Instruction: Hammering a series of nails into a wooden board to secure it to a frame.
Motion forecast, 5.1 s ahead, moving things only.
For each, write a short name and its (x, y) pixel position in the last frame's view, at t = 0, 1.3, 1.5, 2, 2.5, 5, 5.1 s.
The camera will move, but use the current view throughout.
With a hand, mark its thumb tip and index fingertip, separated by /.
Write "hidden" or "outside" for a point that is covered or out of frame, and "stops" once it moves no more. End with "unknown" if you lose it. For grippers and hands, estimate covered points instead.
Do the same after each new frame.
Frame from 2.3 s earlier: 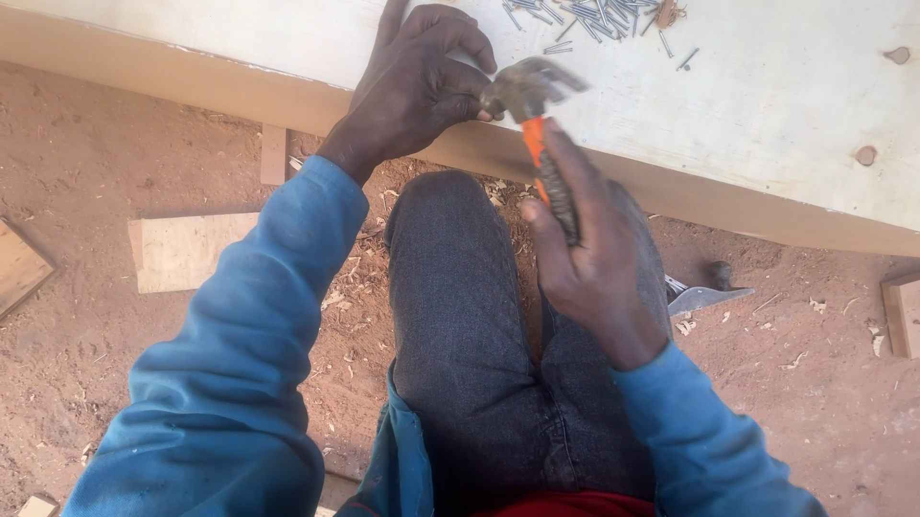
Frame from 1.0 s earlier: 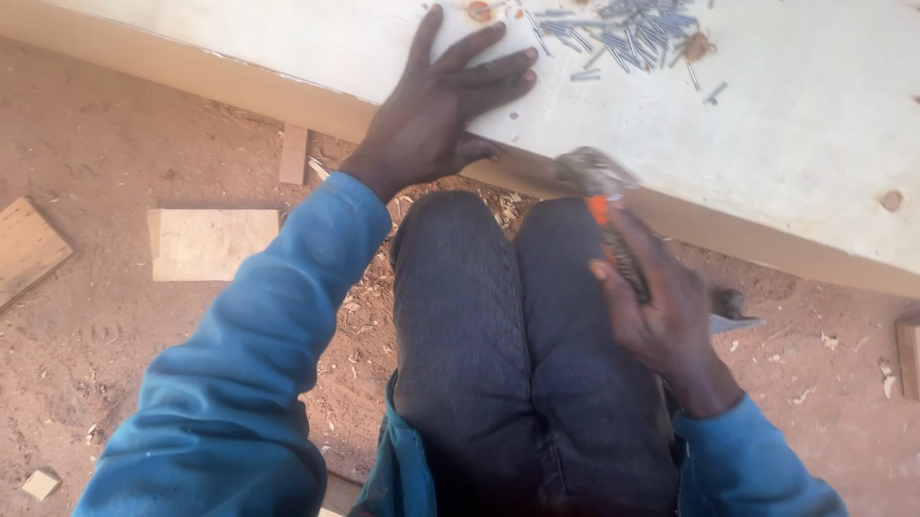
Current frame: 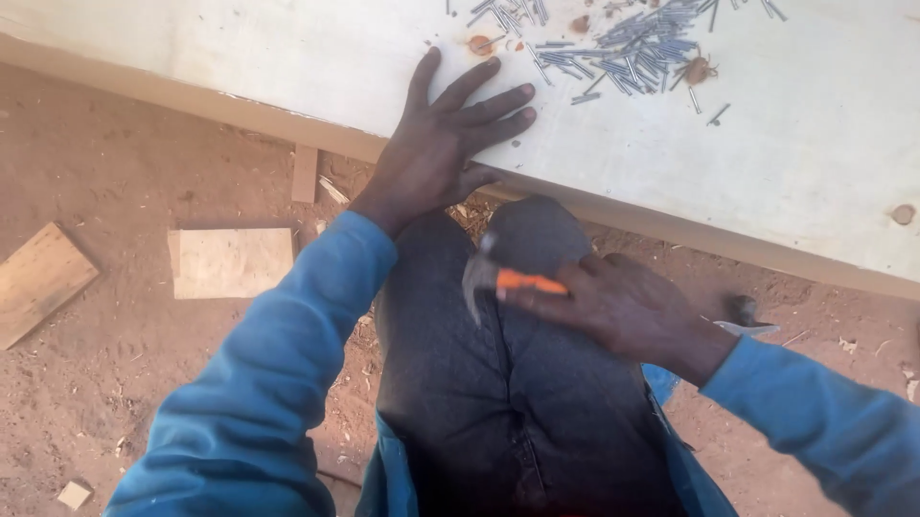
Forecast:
claw hammer with orange and black handle: (529, 283) (576, 167) (541, 180) (561, 184) (801, 99) hidden (748, 49)
left hand: (494, 183)/(532, 115) (504, 183)/(522, 116) (505, 182)/(519, 112) (509, 195)/(520, 111) (531, 169)/(516, 113) (351, 18)/outside (347, 15)/outside
right hand: (580, 296)/(505, 289) (566, 247)/(583, 189) (551, 235)/(554, 165) (567, 229)/(566, 167) (779, 140)/(818, 76) unknown

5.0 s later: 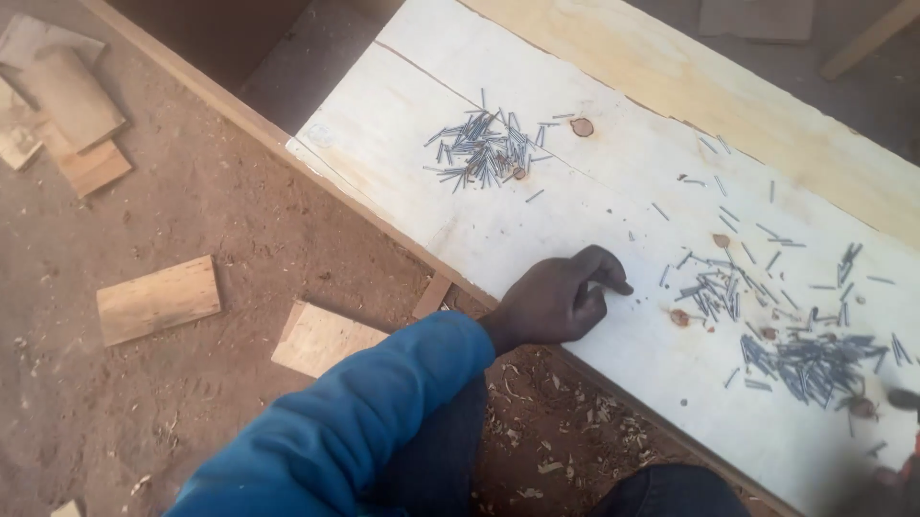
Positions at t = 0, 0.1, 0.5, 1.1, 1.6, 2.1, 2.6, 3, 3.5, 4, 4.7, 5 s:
claw hammer with orange and black handle: hidden outside outside outside outside outside (617, 480) (619, 479) outside (615, 453) (604, 469) (604, 462)
small steel nail: (592, 287) (608, 287) (582, 323) (591, 368) (595, 375) (595, 388) (596, 392) (594, 400) hidden hidden hidden hidden
left hand: (594, 292)/(614, 277) (594, 292)/(609, 279) (585, 325)/(595, 330) (591, 371)/(598, 367) (597, 377)/(595, 380) (604, 395)/(601, 393) (605, 393)/(597, 399) (600, 407)/(595, 401) (575, 406)/(633, 357) (572, 414)/(632, 368) (575, 418)/(630, 366) (609, 366)/(635, 322)

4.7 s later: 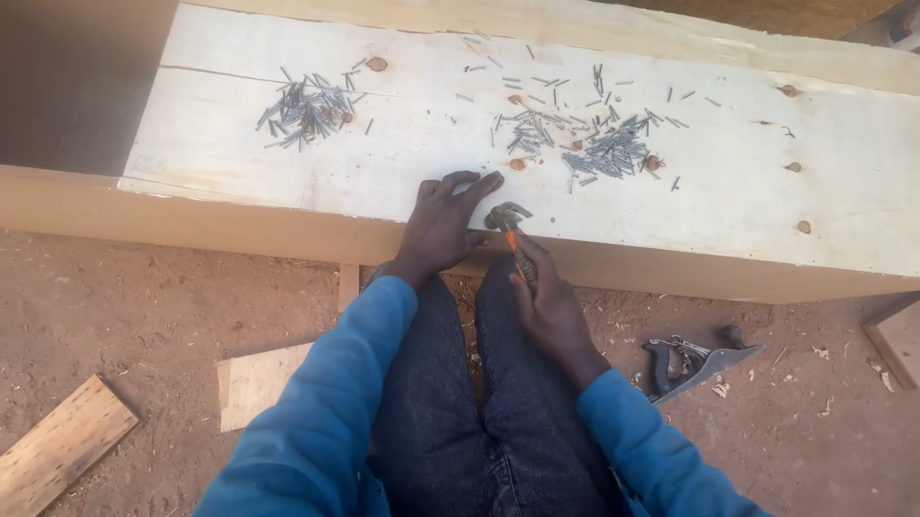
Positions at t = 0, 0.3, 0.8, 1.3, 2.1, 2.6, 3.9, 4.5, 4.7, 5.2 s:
claw hammer with orange and black handle: (513, 243) (512, 242) (518, 242) (521, 246) (489, 296) (491, 290) (449, 227) (495, 187) (500, 182) (447, 219)
small steel nail: (492, 136) (492, 136) (484, 140) (468, 156) (442, 182) (430, 199) (429, 211) (438, 209) (438, 209) hidden
left hand: (484, 239)/(495, 181) (483, 187)/(484, 154) (482, 139)/(478, 146) (451, 150)/(443, 150) (440, 179)/(445, 180) (431, 193)/(439, 201) (435, 206)/(438, 211) (433, 233)/(428, 175) stops
right hand: (516, 278)/(519, 233) (514, 275)/(521, 231) (517, 270)/(526, 226) (517, 271)/(529, 225) (491, 331)/(495, 289) (493, 321)/(496, 278) (450, 268)/(454, 217) (495, 229)/(502, 171) (501, 231)/(516, 172) (453, 256)/(451, 202)

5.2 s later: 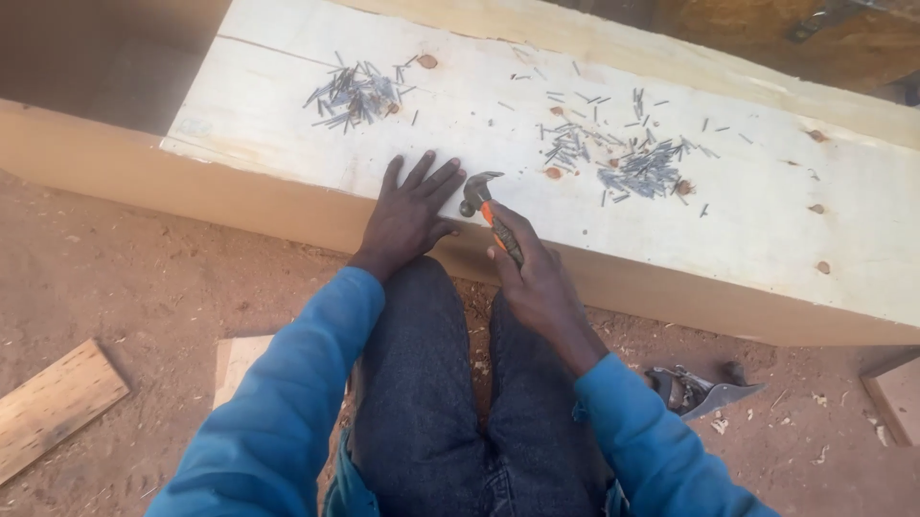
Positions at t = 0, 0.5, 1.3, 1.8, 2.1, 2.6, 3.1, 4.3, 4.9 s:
claw hammer with orange and black handle: (489, 215) (485, 228) (480, 227) (549, 149) (545, 145) (541, 146) (541, 146) (540, 151) (528, 156)
small steel nail: hidden hidden hidden hidden hidden hidden hidden (377, 148) (390, 172)
left hand: (462, 233)/(464, 177) (463, 234)/(462, 179) (456, 234)/(456, 178) (425, 129)/(408, 119) (415, 123)/(414, 125) (409, 116)/(421, 106) (415, 121)/(406, 120) (374, 148)/(383, 142) (390, 167)/(399, 171)
right hand: (492, 252)/(494, 200) (492, 261)/(491, 215) (487, 263)/(491, 220) (546, 177)/(555, 140) (543, 175)/(550, 137) (540, 177)/(547, 140) (539, 176)/(547, 137) (541, 178)/(548, 141) (527, 186)/(538, 151)

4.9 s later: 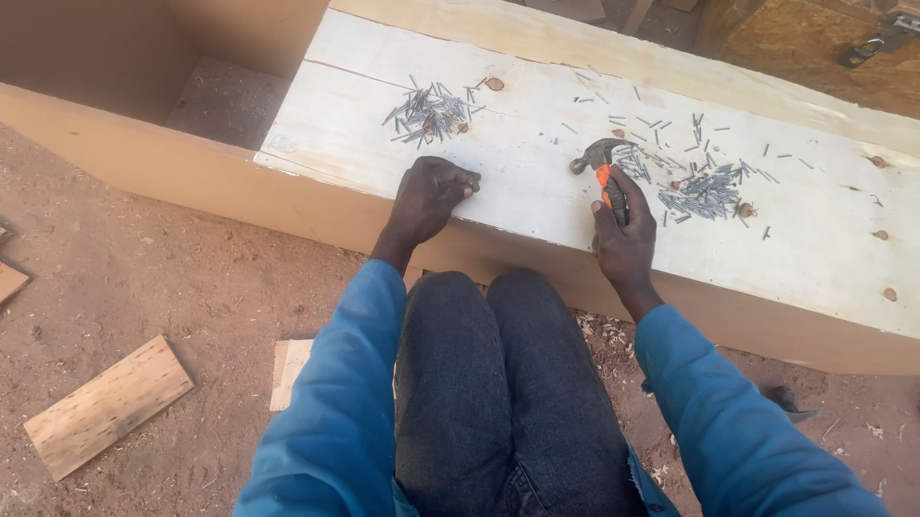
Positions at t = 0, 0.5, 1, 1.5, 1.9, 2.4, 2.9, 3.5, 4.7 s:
claw hammer with orange and black handle: (604, 178) (537, 205) (502, 213) (513, 195) (517, 181) (495, 215) (526, 203) (527, 213) (589, 157)
small steel nail: (469, 190) (475, 201) (478, 205) (471, 211) (478, 206) (478, 206) (478, 206) hidden hidden
left hand: (469, 185)/(476, 189) (477, 200)/(481, 207) (480, 205)/(481, 211) (479, 206)/(454, 167) (470, 223)/(478, 182) (473, 223)/(475, 187) (465, 221)/(477, 177) (469, 226)/(475, 186) (456, 120)/(455, 131)
right hand: (601, 207)/(613, 173) (538, 247)/(546, 200) (508, 252)/(507, 205) (516, 237)/(520, 185) (511, 225)/(521, 169) (505, 255)/(502, 210) (525, 247)/(537, 198) (521, 246)/(533, 203) (584, 184)/(597, 148)

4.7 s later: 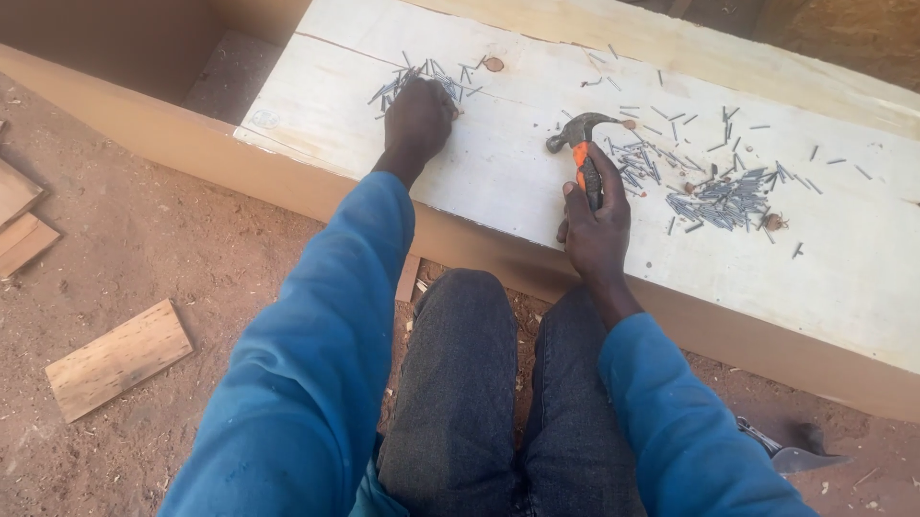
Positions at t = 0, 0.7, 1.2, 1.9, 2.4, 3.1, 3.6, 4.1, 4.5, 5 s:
claw hammer with orange and black handle: (581, 157) (580, 156) (576, 158) (574, 155) (525, 174) (403, 172) (411, 151) (401, 166) (423, 155) (403, 186)
small steel nail: hidden (381, 122) (383, 167) (391, 174) (394, 175) (392, 180) (395, 184) (400, 187) (400, 187) hidden
left hand: (446, 107)/(446, 118) (377, 123)/(387, 113) (382, 165)/(391, 168) (391, 175)/(398, 174) (393, 175)/(400, 171) (392, 181)/(397, 182) (394, 187)/(398, 187) (397, 201)/(397, 153) (400, 203)/(398, 155) (400, 205)/(390, 146)
right hand: (573, 188)/(593, 146) (571, 189)/(589, 145) (570, 183)/(589, 141) (567, 185)/(583, 140) (519, 208)/(535, 159) (410, 215)/(411, 159) (414, 198)/(418, 135) (408, 217)/(409, 154) (426, 205)/(431, 147) (414, 227)/(404, 176)

